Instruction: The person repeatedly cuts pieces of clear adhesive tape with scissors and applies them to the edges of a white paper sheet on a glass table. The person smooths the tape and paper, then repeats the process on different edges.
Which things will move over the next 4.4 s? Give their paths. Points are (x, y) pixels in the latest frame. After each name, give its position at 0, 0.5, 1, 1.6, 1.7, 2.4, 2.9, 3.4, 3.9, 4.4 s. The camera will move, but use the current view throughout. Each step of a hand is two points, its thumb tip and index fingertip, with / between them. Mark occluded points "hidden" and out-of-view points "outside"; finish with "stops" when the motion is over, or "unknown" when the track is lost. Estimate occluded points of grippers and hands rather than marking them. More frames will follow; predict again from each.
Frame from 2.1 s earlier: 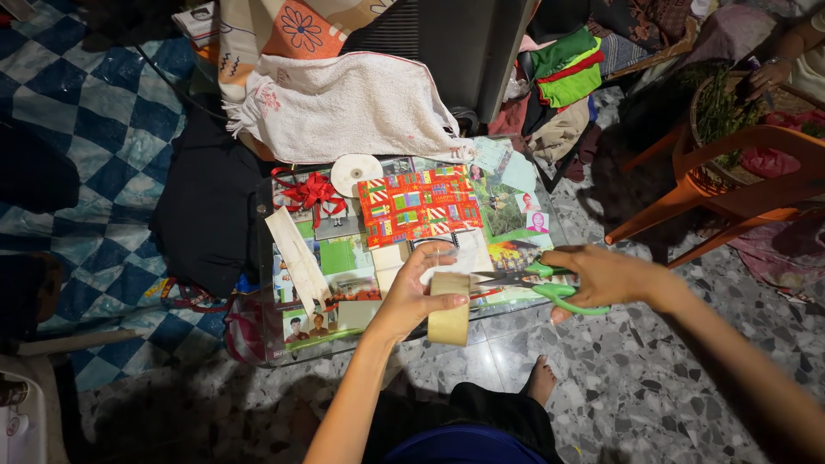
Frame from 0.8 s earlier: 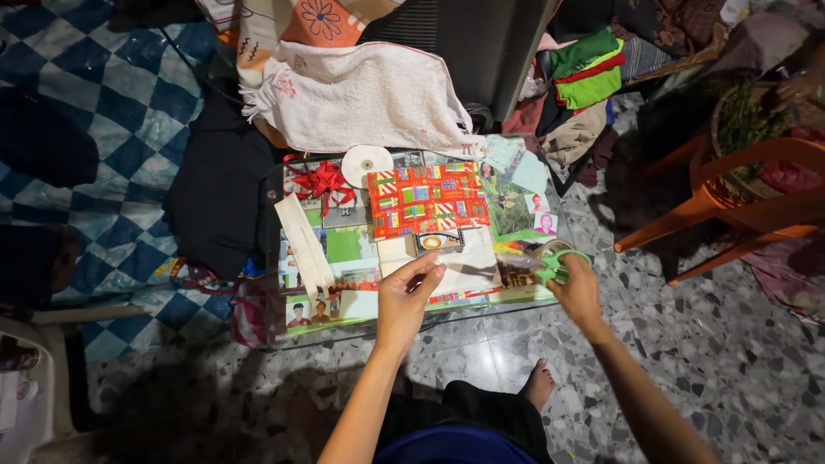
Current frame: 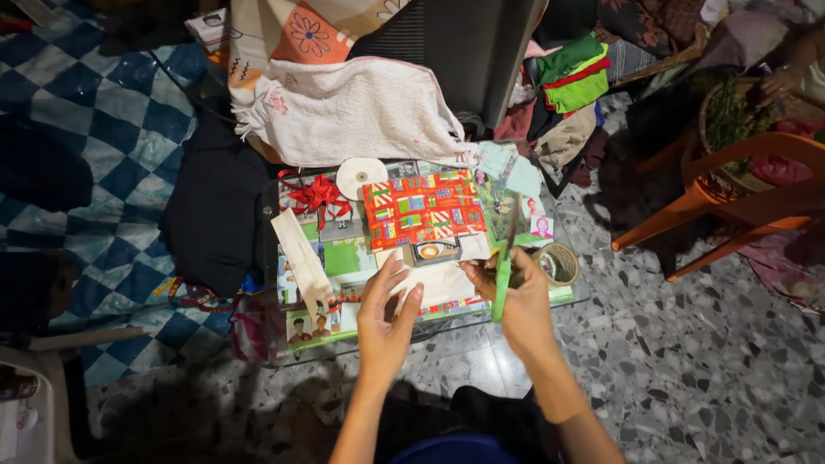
green-handled scissors: (504, 268) (490, 274) (524, 292) (504, 285) (506, 286) (520, 295) (514, 301) (511, 304) (481, 289) (358, 283)
piece of clear tape: (436, 268) (443, 289) (428, 282) (442, 281) (446, 280) (460, 286) (456, 293) (454, 297) hidden hidden
left hand: (419, 289)/(396, 255) (440, 303)/(444, 277) (426, 301)/(428, 264) (443, 302)/(443, 264) (447, 302)/(447, 265) (456, 308)/(458, 268) (453, 315)/(455, 275) (450, 319)/(453, 279) (389, 323)/(372, 270) (303, 358)/(261, 314)
right hand: (472, 272)/(488, 268) (460, 293)/(464, 275) (537, 317)/(526, 303) (518, 315)/(503, 277) (517, 318)/(503, 276) (527, 329)/(526, 304) (523, 330)/(515, 301) (522, 338)/(523, 313) (485, 309)/(485, 287) (365, 295)/(371, 278)

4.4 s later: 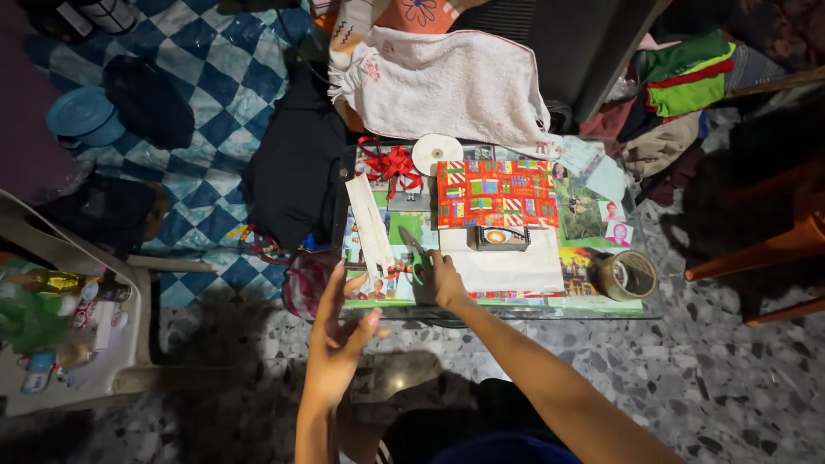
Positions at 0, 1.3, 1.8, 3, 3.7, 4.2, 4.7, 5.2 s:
green-handled scissors: (418, 258) (390, 258) stops
piece of clear tape: hidden (504, 262) (538, 270) (508, 275) stops
left hand: (375, 314)/(341, 265) (498, 287)/(502, 239) (507, 330)/(502, 286) (512, 337)/(505, 295) (508, 338)/(505, 296) (490, 337)/(488, 292) (478, 334)/(491, 290) (477, 329)/(490, 292)
right hand: (423, 271)/(431, 255) (513, 264)/(509, 263) (548, 273)/(548, 271) (514, 290)/(512, 286) (516, 292)/(514, 285) (510, 296)/(514, 283) (519, 283)/(523, 284) (510, 295)/(510, 289)

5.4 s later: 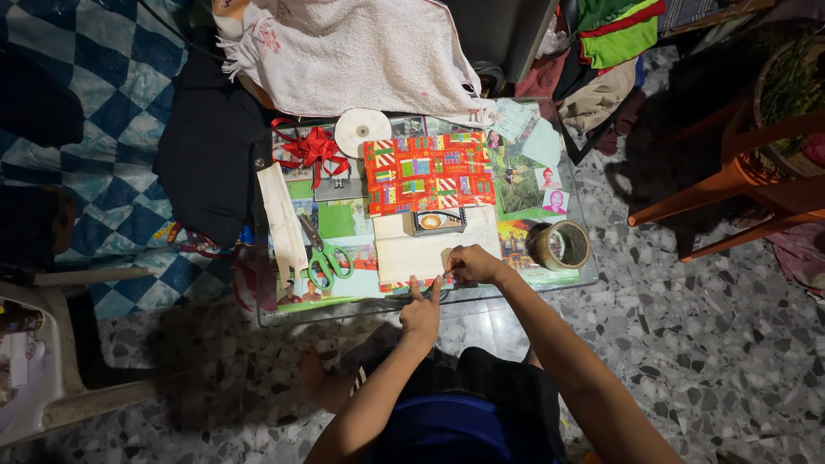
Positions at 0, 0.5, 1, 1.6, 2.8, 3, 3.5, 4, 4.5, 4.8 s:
piece of clear tape: (447, 259) (445, 257) (453, 268) (451, 262) hidden hidden hidden hidden hidden (438, 242)
left hand: (424, 311)/(434, 274) (424, 314)/(433, 273) (423, 315)/(434, 273) (423, 311)/(434, 272) (423, 314)/(435, 277) (423, 316)/(436, 277) (422, 313)/(433, 277) (430, 318)/(438, 274) (418, 255)/(418, 251) (385, 223)/(393, 207)
right hand: (453, 275)/(451, 269) (448, 281)/(451, 268) (447, 280)/(459, 259) (446, 264)/(463, 260) (444, 275)/(460, 259) (447, 278)/(458, 262) (446, 280)/(451, 265) (454, 305)/(457, 274) (453, 285)/(450, 268) (456, 237)/(443, 235)

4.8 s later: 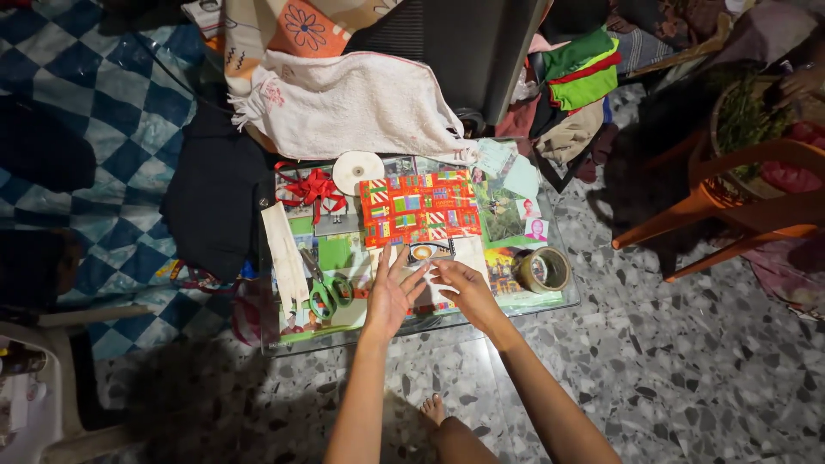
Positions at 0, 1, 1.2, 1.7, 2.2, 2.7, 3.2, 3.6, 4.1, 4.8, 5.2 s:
left hand: (380, 257)/(387, 241) (397, 256)/(391, 243) (399, 260)/(388, 248) (381, 316)/(362, 297) (402, 344)/(381, 310) (407, 347)/(385, 310) (409, 351)/(387, 313) (410, 350)/(388, 312) (408, 348)/(384, 311) (405, 348)/(371, 312) (404, 342)/(381, 302)
right hand: (447, 268)/(435, 266) (445, 265)/(442, 265) (444, 268)/(441, 267) (465, 269)/(462, 270) (570, 270)/(568, 277) (565, 285)/(566, 297) (563, 287)/(567, 298) (563, 288)/(568, 300) (565, 288)/(578, 298) (490, 316)/(472, 301) (479, 296)/(479, 288)

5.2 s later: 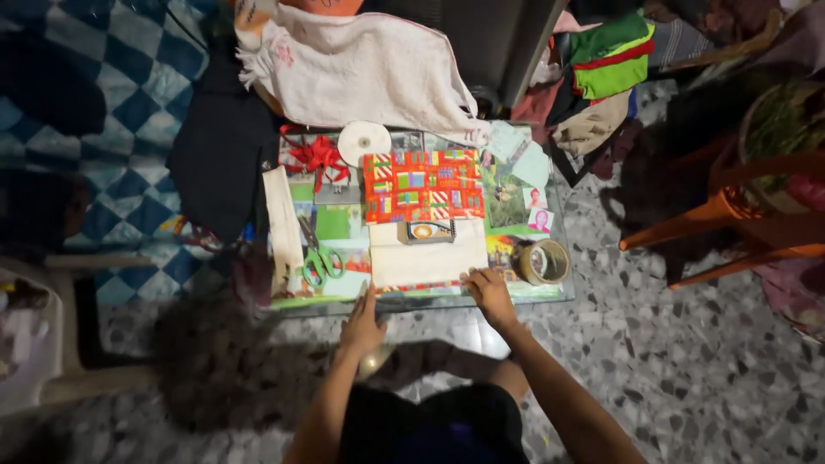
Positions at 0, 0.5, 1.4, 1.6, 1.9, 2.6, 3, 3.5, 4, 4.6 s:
red patterned wrapping paper with white back: (425, 220) (403, 242) (410, 221) (416, 219) (423, 218) (414, 213) (415, 214) (415, 225) (414, 222) (418, 217)
left hand: (386, 332)/(368, 290) (406, 326)/(400, 296) (400, 267)/(399, 265) (403, 251)/(405, 249) (408, 242)/(409, 237) (416, 281)/(419, 249) (419, 244)/(416, 220) (416, 259)/(415, 235) (422, 271)/(425, 246) (426, 285)/(425, 243)
right hand: (466, 294)/(467, 286) (450, 302)/(448, 295) (460, 270)/(463, 256) (448, 282)/(443, 263) (436, 287)/(432, 252) (427, 291)/(423, 250) (439, 288)/(427, 253) (443, 295)/(428, 258) (439, 297)/(428, 256) (432, 286)/(431, 247)

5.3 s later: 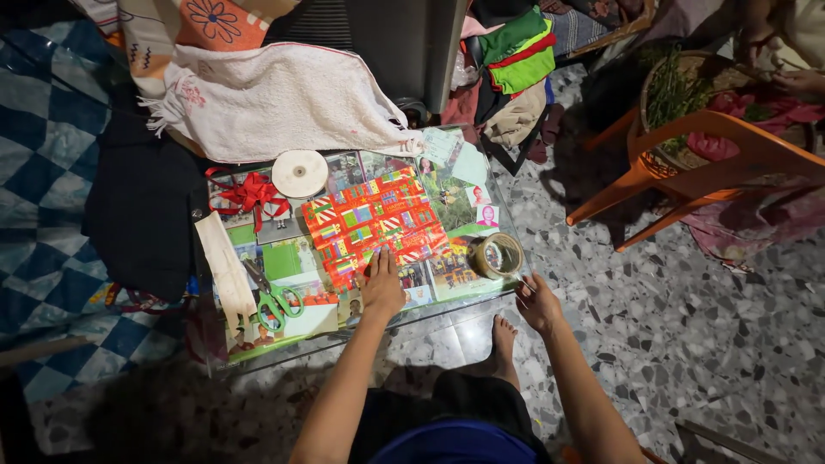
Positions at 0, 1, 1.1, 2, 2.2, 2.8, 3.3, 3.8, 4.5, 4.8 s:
red patterned wrapping paper with white back: (375, 228) (371, 238) (374, 246) (369, 249) (371, 251) (359, 265) stops
small dark printed box: (387, 263) (387, 263) (387, 263) (385, 261) (387, 262) (365, 278) (365, 278) hidden hidden hidden
piece of clear tape: hidden hidden hidden hidden hidden (416, 272) (415, 279) (416, 275) (402, 287) (411, 283)
left hand: (403, 294)/(388, 253) (382, 290)/(381, 284) (395, 315)/(393, 306) (374, 273)/(374, 244) (376, 273)/(372, 245) (399, 275)/(410, 269) (395, 287)/(410, 278) (405, 291)/(406, 268) (385, 295)/(391, 285) (404, 297)/(409, 284)
right hand: (531, 268)/(522, 273) (500, 253)/(498, 251) (498, 249)/(496, 246) (437, 297)/(430, 296) (435, 295)/(428, 295) (434, 274)/(426, 263) (434, 285)/(425, 268) (432, 280)/(422, 265) (427, 281)/(422, 276) (425, 281)/(419, 272)

